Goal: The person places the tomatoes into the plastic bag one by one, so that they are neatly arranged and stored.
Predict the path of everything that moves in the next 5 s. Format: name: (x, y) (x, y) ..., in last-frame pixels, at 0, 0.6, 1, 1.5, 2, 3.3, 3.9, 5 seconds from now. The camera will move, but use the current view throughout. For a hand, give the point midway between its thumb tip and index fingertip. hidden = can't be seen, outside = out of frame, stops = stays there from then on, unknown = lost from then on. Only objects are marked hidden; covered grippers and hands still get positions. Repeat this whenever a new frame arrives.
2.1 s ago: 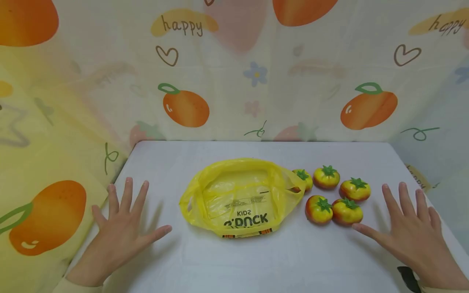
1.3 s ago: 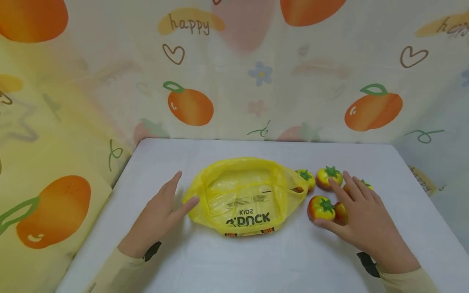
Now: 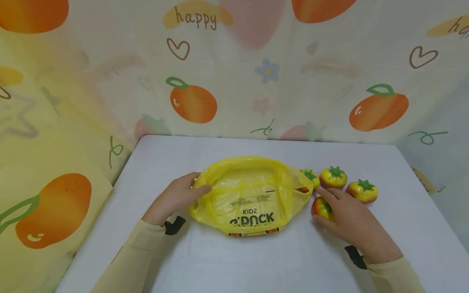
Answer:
yellow-red tomato: (324, 209) (320, 208) (320, 195) (304, 176) (238, 177) (229, 185) stops
right hand: (308, 204) (305, 207) (305, 193) (287, 174) (223, 177) (216, 185) (215, 185) (220, 189)

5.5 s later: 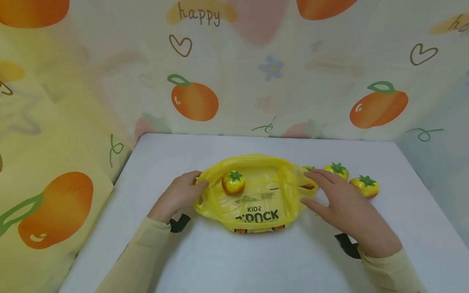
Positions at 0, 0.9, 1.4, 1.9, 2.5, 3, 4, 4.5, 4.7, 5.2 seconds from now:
yellow-red tomato: (351, 211) (352, 210) (352, 212) (350, 211) (328, 182) (301, 167) (252, 175) stops
right hand: (297, 188) (340, 204) (341, 208) (339, 208) (314, 181) (289, 166) (243, 175) stops

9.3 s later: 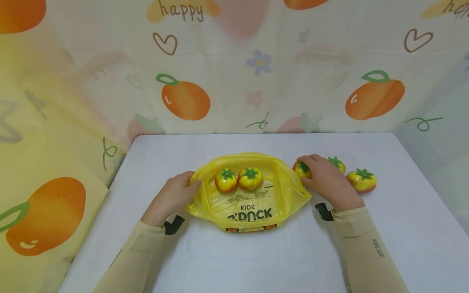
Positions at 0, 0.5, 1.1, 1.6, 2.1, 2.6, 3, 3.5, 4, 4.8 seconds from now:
yellow-red tomato: (304, 170) (304, 170) (305, 168) (319, 163) (308, 157) (261, 173) (237, 190) (227, 203) (226, 208) (225, 210)
right hand: (294, 170) (293, 171) (294, 169) (306, 162) (295, 157) (249, 176) (225, 192) (215, 205) (214, 209) (213, 211)

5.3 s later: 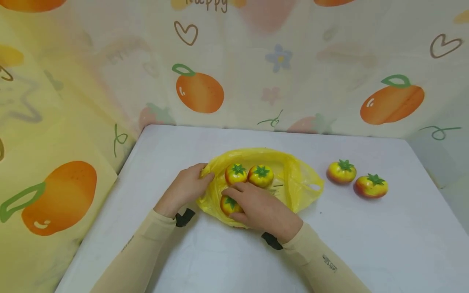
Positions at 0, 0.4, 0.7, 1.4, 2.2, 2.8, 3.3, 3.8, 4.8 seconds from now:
yellow-red tomato: (371, 186) (371, 186) (371, 186) (371, 186) (371, 184) (371, 184) (372, 184) (374, 182) (359, 175)
right hand: (223, 204) (263, 187) (310, 176) (357, 172) (355, 179) (355, 180) (358, 180) (360, 178) (341, 171)

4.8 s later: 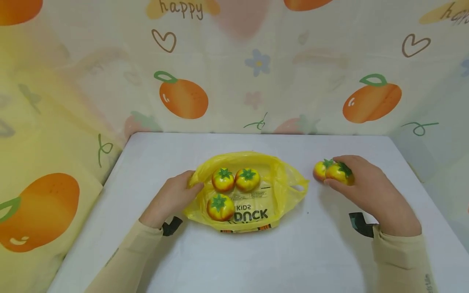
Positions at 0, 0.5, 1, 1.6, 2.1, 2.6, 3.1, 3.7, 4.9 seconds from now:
yellow-red tomato: (340, 174) (286, 176) (255, 193) (248, 203) (247, 209) (247, 211) (246, 212) (246, 210) (249, 208)
right hand: (323, 171) (272, 175) (240, 194) (234, 204) (234, 210) (235, 213) (235, 215) (235, 211) (316, 159)

